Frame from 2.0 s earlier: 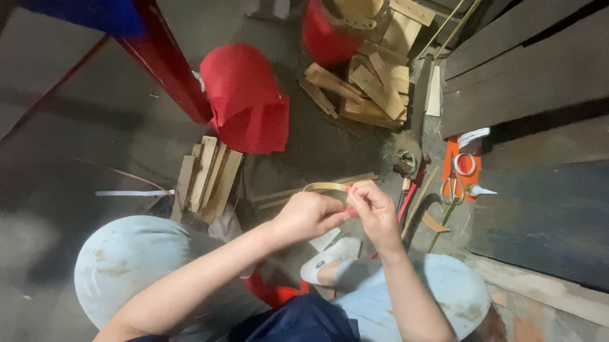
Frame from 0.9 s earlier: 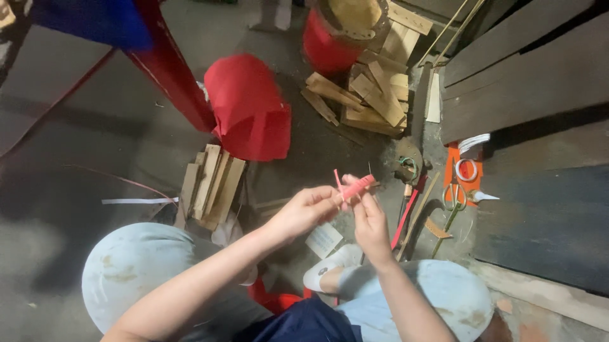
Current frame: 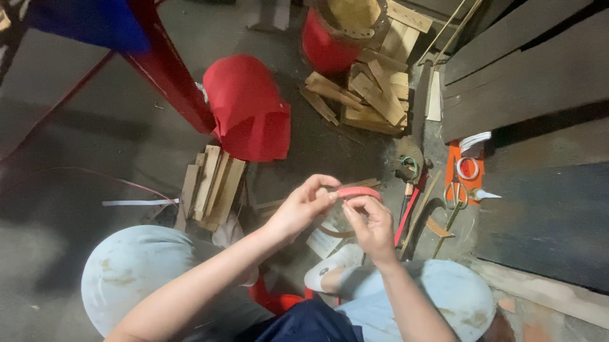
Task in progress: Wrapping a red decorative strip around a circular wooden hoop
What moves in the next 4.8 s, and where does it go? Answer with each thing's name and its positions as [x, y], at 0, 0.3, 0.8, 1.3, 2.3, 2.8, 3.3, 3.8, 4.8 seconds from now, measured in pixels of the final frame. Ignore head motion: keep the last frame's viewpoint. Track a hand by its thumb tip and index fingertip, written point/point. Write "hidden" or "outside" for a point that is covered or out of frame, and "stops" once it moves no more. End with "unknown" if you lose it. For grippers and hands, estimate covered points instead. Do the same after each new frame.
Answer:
wooden hoop partly wrapped in red strip: [348, 211] [349, 210] [351, 214] [350, 217] [350, 218] [377, 223] [371, 200] [362, 197] [360, 195]
left hand: [338, 196]/[339, 185] [339, 196]/[344, 197] [335, 191]/[337, 194] [336, 193]/[338, 197] [337, 194]/[339, 196] [357, 199]/[362, 197] [350, 174]/[358, 170] [342, 169]/[350, 173] [342, 178]/[348, 170]
right hand: [343, 208]/[344, 209] [343, 207]/[341, 205] [340, 202]/[339, 197] [337, 202]/[337, 198] [341, 199]/[341, 199] [360, 202]/[360, 200] [359, 179]/[353, 177] [348, 175]/[348, 175] [356, 172]/[355, 170]

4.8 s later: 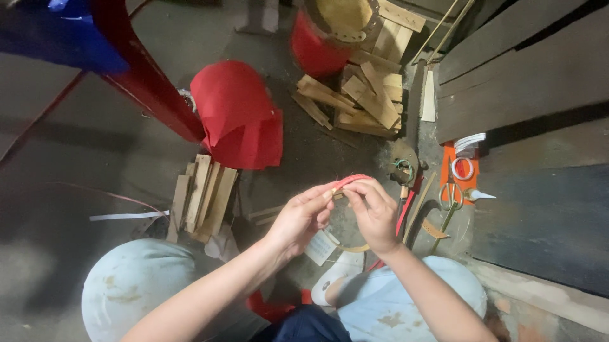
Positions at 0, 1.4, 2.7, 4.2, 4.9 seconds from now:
wooden hoop partly wrapped in red strip: [352, 212] [352, 211] [353, 212] [345, 191] [344, 190]
right hand: [347, 188]/[346, 187] [343, 191]/[340, 189] [339, 190]/[338, 189] [328, 189]/[327, 195] [328, 192]/[329, 193]

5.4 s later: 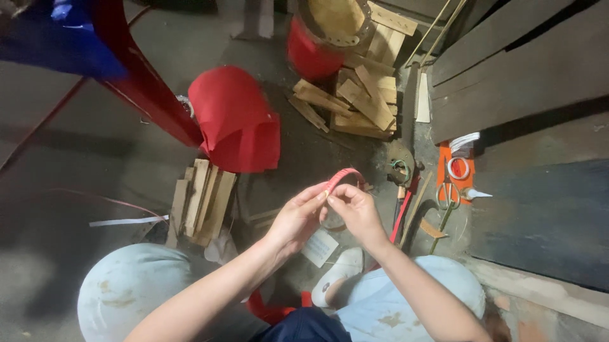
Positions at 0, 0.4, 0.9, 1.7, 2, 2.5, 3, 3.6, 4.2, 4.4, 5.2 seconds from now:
wooden hoop partly wrapped in red strip: [343, 196] [341, 196] [339, 194] [344, 194] [333, 179] [334, 193] [338, 194] [330, 181] [326, 185] stops
left hand: [328, 193]/[332, 182] [324, 193]/[328, 185] [327, 191]/[331, 181] [328, 191]/[331, 181] [326, 187]/[329, 179] [319, 191]/[327, 185] [326, 199]/[327, 198] [328, 204]/[330, 203] [337, 211]/[333, 213] stops
right hand: [319, 198]/[319, 197] [324, 201]/[322, 204] [318, 198]/[321, 201] [328, 196]/[323, 196] [320, 198]/[318, 190] [357, 183]/[349, 173] [358, 182]/[356, 175] [351, 194]/[355, 184] [334, 203]/[334, 200] stops

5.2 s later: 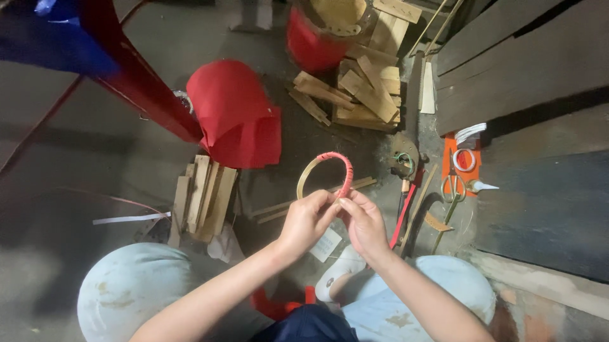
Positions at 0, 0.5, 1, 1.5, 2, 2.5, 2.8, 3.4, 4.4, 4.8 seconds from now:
wooden hoop partly wrapped in red strip: [325, 181] [343, 176] [348, 194] [346, 193] [344, 187] [343, 186] [345, 197] [343, 199] [333, 189] [349, 189]
left hand: [341, 208]/[338, 208] [332, 192]/[341, 190] [332, 190]/[341, 177] [331, 191]/[337, 179] [333, 185]/[339, 175] [333, 194]/[336, 187] [341, 204]/[342, 195] [328, 198]/[329, 203] [316, 180]/[318, 188] [313, 173]/[317, 186]
right hand: [339, 198]/[336, 194] [344, 192]/[335, 185] [328, 193]/[327, 189] [332, 195]/[328, 196] [329, 193]/[327, 193] [366, 184]/[370, 170] [356, 193]/[350, 195] [352, 194]/[349, 192] [365, 183]/[366, 182] [334, 211]/[330, 211]

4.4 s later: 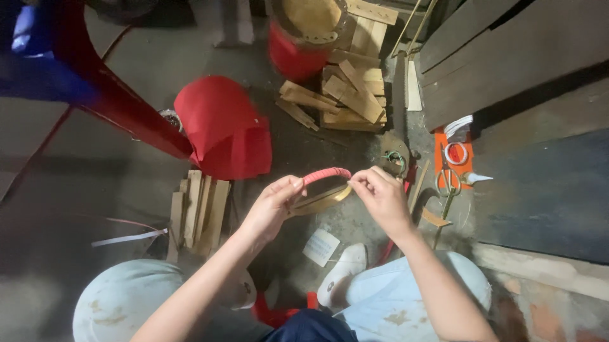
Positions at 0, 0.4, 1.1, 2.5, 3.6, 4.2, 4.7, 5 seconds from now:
wooden hoop partly wrapped in red strip: [319, 191] [334, 190] [328, 206] [322, 219] [324, 229] [325, 219] [322, 228] [322, 231]
left hand: [301, 183]/[303, 191] [298, 178]/[303, 190] [321, 195]/[326, 192] [321, 208]/[307, 220] [323, 202]/[319, 218] [317, 188]/[317, 205] [323, 189]/[321, 211] [312, 191]/[317, 205]
right hand: [350, 183]/[351, 182] [322, 213]/[318, 213] [334, 199]/[328, 193] [337, 204]/[351, 219] [340, 203]/[338, 220] [357, 171]/[326, 183] [326, 205]/[316, 197] [323, 205]/[313, 196]

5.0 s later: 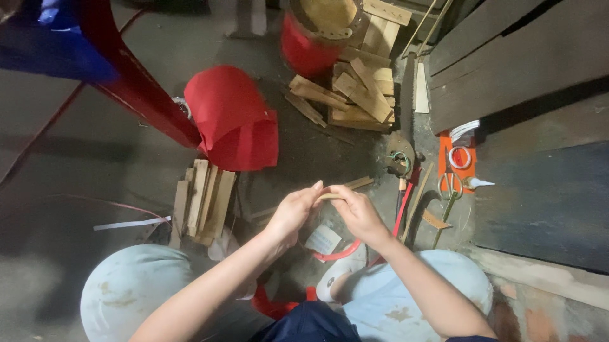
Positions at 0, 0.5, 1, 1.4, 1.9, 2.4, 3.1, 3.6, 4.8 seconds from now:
wooden hoop partly wrapped in red strip: [330, 226] [334, 219] [331, 211] [335, 214] [324, 225] [329, 209] [338, 216] [336, 218] [332, 224]
left hand: [322, 185]/[326, 200] [322, 177]/[319, 201] [319, 175]/[320, 190] [328, 181]/[324, 198] [322, 176]/[315, 201] [322, 172]/[308, 198] [325, 175]/[318, 205] [323, 175]/[318, 207] [329, 176]/[320, 202]
right hand: [332, 200]/[322, 191] [332, 200]/[331, 173] [347, 191]/[337, 180] [350, 189]/[339, 180] [335, 200]/[325, 193] [351, 187]/[339, 179] [342, 184]/[343, 181] [341, 184]/[341, 183] [341, 175]/[351, 198]

